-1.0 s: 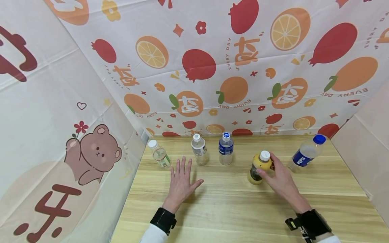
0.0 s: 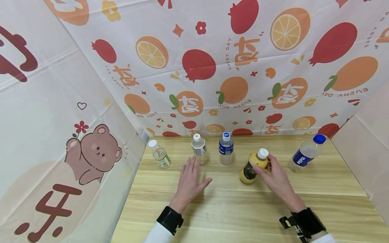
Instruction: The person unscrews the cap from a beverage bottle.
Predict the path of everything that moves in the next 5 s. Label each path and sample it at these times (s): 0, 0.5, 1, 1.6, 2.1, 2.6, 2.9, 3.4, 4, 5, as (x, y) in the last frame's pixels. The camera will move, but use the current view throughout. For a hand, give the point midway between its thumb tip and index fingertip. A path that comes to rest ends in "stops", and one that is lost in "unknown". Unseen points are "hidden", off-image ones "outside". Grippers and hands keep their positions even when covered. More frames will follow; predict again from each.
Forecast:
yellow bottle with black label: (253, 167) (245, 168) (239, 167) (238, 168) (236, 168) (231, 172) (224, 174) (224, 177) (227, 177) (227, 178)
white bottle cap: (263, 153) (260, 152) (253, 153) (251, 154) (249, 155) (247, 160) (240, 164) (240, 168) stops
left hand: (203, 171) (218, 171) (231, 171) (235, 171) (232, 171) (227, 174) (220, 176) (220, 180) (223, 180) (225, 182)
right hand: (262, 162) (256, 160) (248, 161) (244, 163) (243, 163) (249, 159) (248, 161) (241, 168) stops

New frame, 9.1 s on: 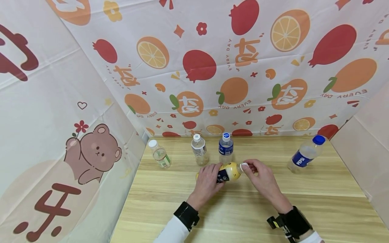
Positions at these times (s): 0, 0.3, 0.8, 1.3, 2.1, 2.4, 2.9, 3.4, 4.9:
yellow bottle with black label: (224, 173) (224, 174) (223, 176) (221, 174) (219, 174) (217, 174) (216, 174) (216, 175) (233, 175)
white bottle cap: (244, 167) (244, 167) (244, 167) (248, 165) (256, 171) (257, 175) (260, 181) (259, 184) hidden
left hand: (222, 176) (223, 176) (221, 178) (219, 178) (216, 177) (215, 177) (214, 177) (214, 177) (232, 178)
right hand: (243, 166) (243, 166) (243, 168) (246, 166) (255, 173) (256, 177) (259, 185) (259, 187) (240, 172)

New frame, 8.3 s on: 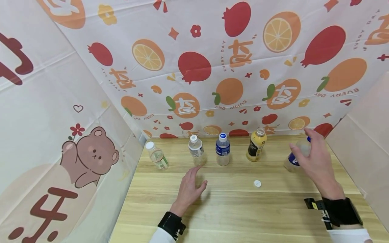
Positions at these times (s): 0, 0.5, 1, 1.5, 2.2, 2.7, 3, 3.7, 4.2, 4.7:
clear Pepsi bottle with blue label: (298, 155) (298, 155) (300, 155) (299, 155) (281, 158) (249, 163) (240, 165) (235, 167) (230, 167) (226, 171)
blue bottle cap: (309, 139) (309, 139) (313, 138) (313, 138) (304, 145) (268, 147) (258, 148) (248, 151) (243, 152) (245, 157)
left hand: (201, 176) (199, 177) (199, 178) (199, 178) (209, 175) (225, 173) (230, 174) (230, 170) (227, 171) (224, 173)
right hand: (301, 136) (317, 140) (315, 145) (309, 147) (290, 153) (258, 157) (247, 158) (238, 162) (243, 158) (245, 159)

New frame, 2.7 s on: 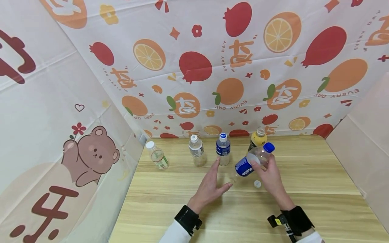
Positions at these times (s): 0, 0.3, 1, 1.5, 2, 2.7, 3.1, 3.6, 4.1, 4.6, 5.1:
clear Pepsi bottle with blue label: (249, 163) (240, 165) (235, 167) (230, 167) (226, 171) (224, 175) (223, 176) stops
blue bottle cap: (269, 147) (258, 148) (249, 151) (244, 152) (246, 157) (247, 164) (245, 165) (244, 166) (244, 166) (245, 164) (242, 167)
left hand: (225, 173) (230, 174) (230, 170) (227, 171) (224, 172) (221, 177) (220, 180) stops
right hand: (258, 157) (247, 158) (238, 162) (243, 158) (245, 159) (243, 166) (242, 168) (242, 168) (242, 168) (242, 166) (240, 169)

